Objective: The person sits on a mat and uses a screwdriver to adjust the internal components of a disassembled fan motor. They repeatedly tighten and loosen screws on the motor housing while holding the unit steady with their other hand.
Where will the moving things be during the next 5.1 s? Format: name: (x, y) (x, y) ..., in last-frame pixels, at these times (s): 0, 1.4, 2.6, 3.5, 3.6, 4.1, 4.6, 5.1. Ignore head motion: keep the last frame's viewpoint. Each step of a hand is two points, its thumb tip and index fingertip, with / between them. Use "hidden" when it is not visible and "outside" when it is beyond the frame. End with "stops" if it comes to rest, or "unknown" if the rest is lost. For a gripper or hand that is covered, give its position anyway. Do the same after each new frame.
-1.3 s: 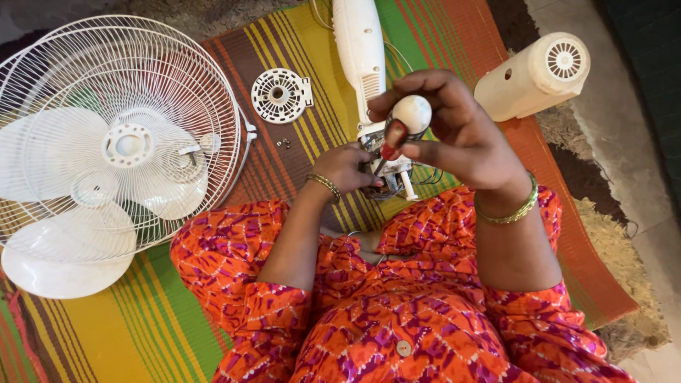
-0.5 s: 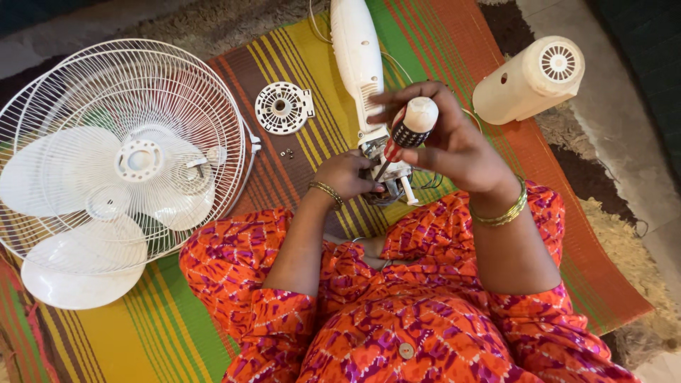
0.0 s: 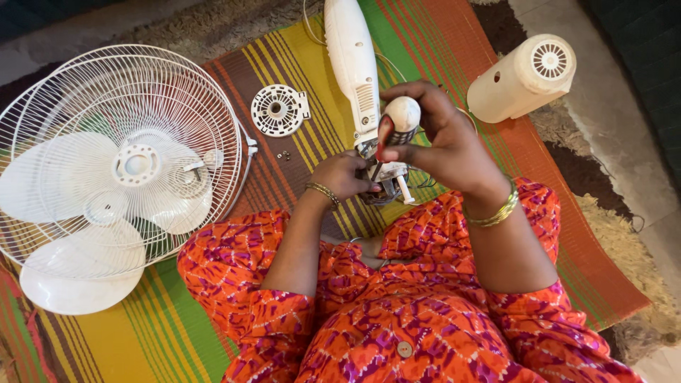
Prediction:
red-handled screwdriver with white cap: (394, 130) (403, 134) (428, 135) (443, 159) stops
fan motor with white stand body: (363, 98) (367, 99) (368, 101) (367, 84) (368, 88) (369, 96) (363, 106) (355, 108)
left hand: (378, 192)/(366, 174) (379, 190)/(366, 170) (377, 190)/(366, 168) (378, 183)/(369, 166) (381, 185)/(371, 166) (380, 195)/(365, 180) (366, 205)/(352, 186) (334, 208)/(331, 190)
right hand: (382, 156)/(383, 96) (376, 160)/(387, 87) (412, 114)/(456, 87) (420, 138)/(429, 118) (424, 111)/(435, 99) (425, 84)/(434, 82) (426, 91)/(432, 91) (433, 85)/(437, 84)

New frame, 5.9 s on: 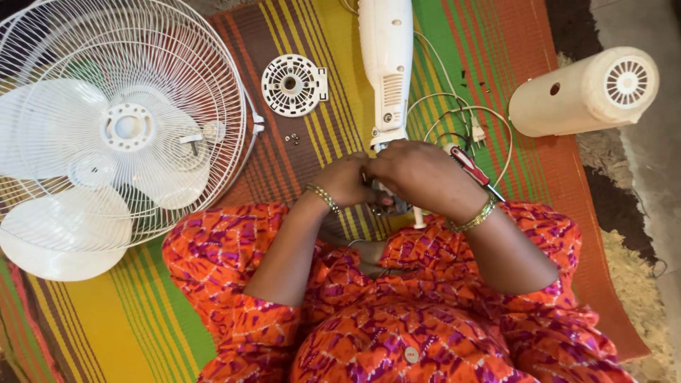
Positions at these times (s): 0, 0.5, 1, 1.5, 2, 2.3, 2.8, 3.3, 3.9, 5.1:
fan motor with white stand body: (390, 90) (386, 97) (386, 96) (387, 102) (389, 99) (394, 94) (405, 93) (405, 93) (405, 93) (381, 82)
left hand: (389, 205)/(373, 177) (384, 206)/(379, 182) (386, 203)/(378, 178) (387, 200)/(375, 175) (387, 202)/(383, 175) (375, 171)/(382, 160) (390, 170)/(392, 161) (390, 185)/(393, 176) (395, 186)/(393, 182) (385, 141)/(422, 171)
right hand: (379, 179)/(377, 175) (379, 181)/(376, 178) (379, 188)/(375, 182) (375, 184)/(371, 177) (426, 144)/(429, 133) (416, 162)/(412, 147) (441, 171)/(424, 152) (435, 180)/(425, 160) (438, 175)/(428, 164) (413, 197)/(427, 181)

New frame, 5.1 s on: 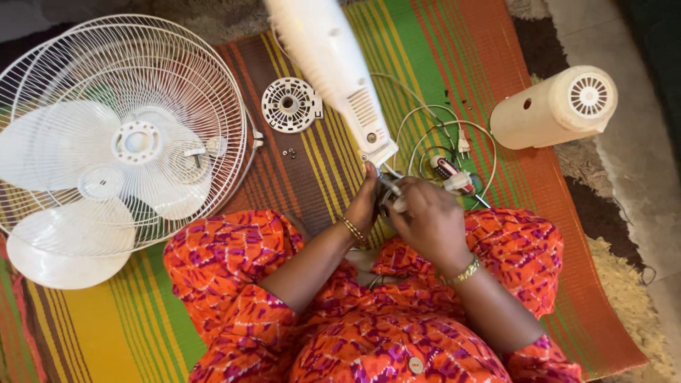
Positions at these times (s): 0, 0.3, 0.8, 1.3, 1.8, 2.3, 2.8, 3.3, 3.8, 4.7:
fan motor with white stand body: (358, 106) (304, 129) (281, 153) (281, 140) (282, 131) (277, 149) (282, 147) (278, 178) (290, 194) (281, 177)
left hand: (365, 159)/(402, 186) (346, 154)/(398, 160) (314, 168)/(363, 133) (331, 142)/(371, 126) (341, 132)/(378, 137) (349, 146)/(360, 147) (366, 157)/(380, 160) (365, 172)/(381, 169) (397, 219)/(395, 172) (382, 196)/(367, 153)
right hand: (391, 205)/(402, 190) (369, 228)/(366, 207) (344, 256)/(325, 234) (393, 245)/(391, 242) (386, 194)/(377, 188) (410, 210)/(405, 197) (391, 191)/(394, 186) (398, 179)/(405, 179) (416, 163)/(423, 162) (414, 187)/(413, 177)

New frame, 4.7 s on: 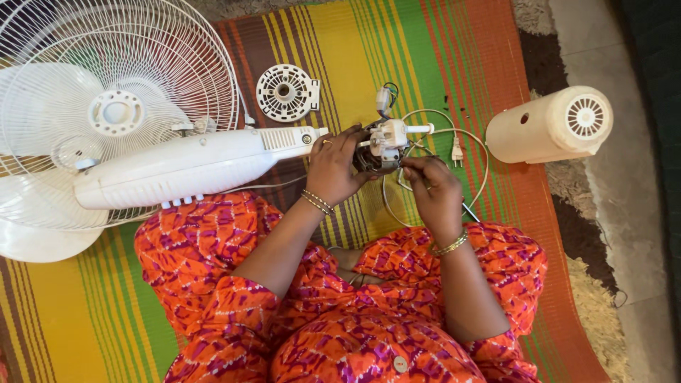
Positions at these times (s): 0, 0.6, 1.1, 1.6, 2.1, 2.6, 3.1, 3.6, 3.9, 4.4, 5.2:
fan motor with white stand body: (271, 146) (270, 141) (270, 142) (272, 142) (273, 142) (274, 146) (309, 189) (317, 248) (313, 223) (303, 191) (325, 243)
left hand: (373, 178)/(363, 132) (373, 177)/(367, 133) (375, 178)/(369, 133) (378, 178)/(370, 134) (378, 178)/(370, 133) (377, 181)/(372, 139) (402, 221)/(424, 211) (411, 254)/(440, 248) (406, 248)/(436, 227) (337, 212)/(328, 169) (370, 256)/(363, 231)
right hand: (407, 171)/(407, 160) (396, 165)/(393, 154) (393, 162)/(395, 156) (387, 162)/(396, 158) (399, 161)/(400, 157) (432, 155)/(398, 153) (448, 175)/(430, 156) (461, 188)/(436, 167) (443, 185)/(409, 170) (457, 179)/(421, 161) (475, 179)/(433, 166)

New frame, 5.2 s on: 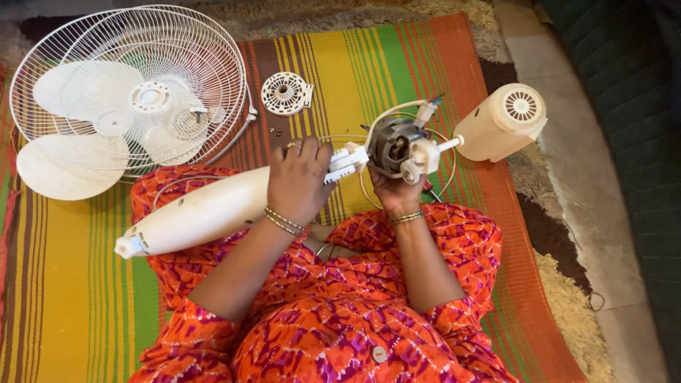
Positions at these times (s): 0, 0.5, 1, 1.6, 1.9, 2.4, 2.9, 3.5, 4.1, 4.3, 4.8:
fan motor with white stand body: (298, 183) (313, 215) (309, 177) (365, 147) (362, 143) (366, 112) (351, 111) (355, 117) (362, 113) (355, 116) (332, 113)
left hand: (332, 187)/(325, 157) (367, 231)/(363, 207) (354, 194)/(363, 164) (380, 168)/(375, 120) (376, 164)/(369, 118) (385, 145)/(375, 98) (373, 134)/(363, 106) (375, 137)/(364, 101) (379, 138)/(371, 97) (370, 141)/(365, 105) (331, 135)/(349, 110)
right hand: (427, 146)/(393, 136) (404, 158)/(390, 154) (436, 139)/(414, 145) (472, 150)/(448, 126) (472, 137)/(444, 117) (519, 95)/(474, 71) (444, 68)/(417, 60) (442, 86)/(419, 75) (450, 108)/(449, 111) (482, 148)/(489, 156) (437, 205)/(445, 205)

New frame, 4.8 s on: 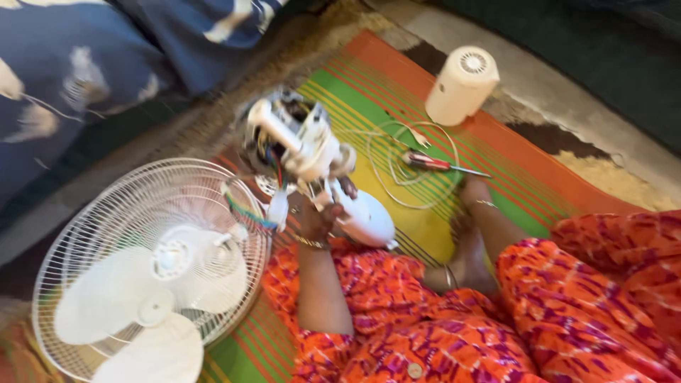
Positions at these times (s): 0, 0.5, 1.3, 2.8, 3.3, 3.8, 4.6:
fan motor with white stand body: (330, 189) (324, 194) (411, 200) (439, 208) (442, 197) (428, 179) (409, 170)
left hand: (343, 209)/(339, 176) (326, 208)/(320, 177) (382, 210)/(396, 189) (373, 283)/(360, 266) (364, 270)/(363, 269) (369, 223)/(355, 216) (365, 222)/(345, 185)
right hand: (451, 184)/(457, 179) (457, 157)/(467, 154) (451, 180)/(450, 173) (431, 193)/(428, 190) (389, 225)/(385, 220) (370, 187)/(367, 179) (363, 192)/(362, 187)

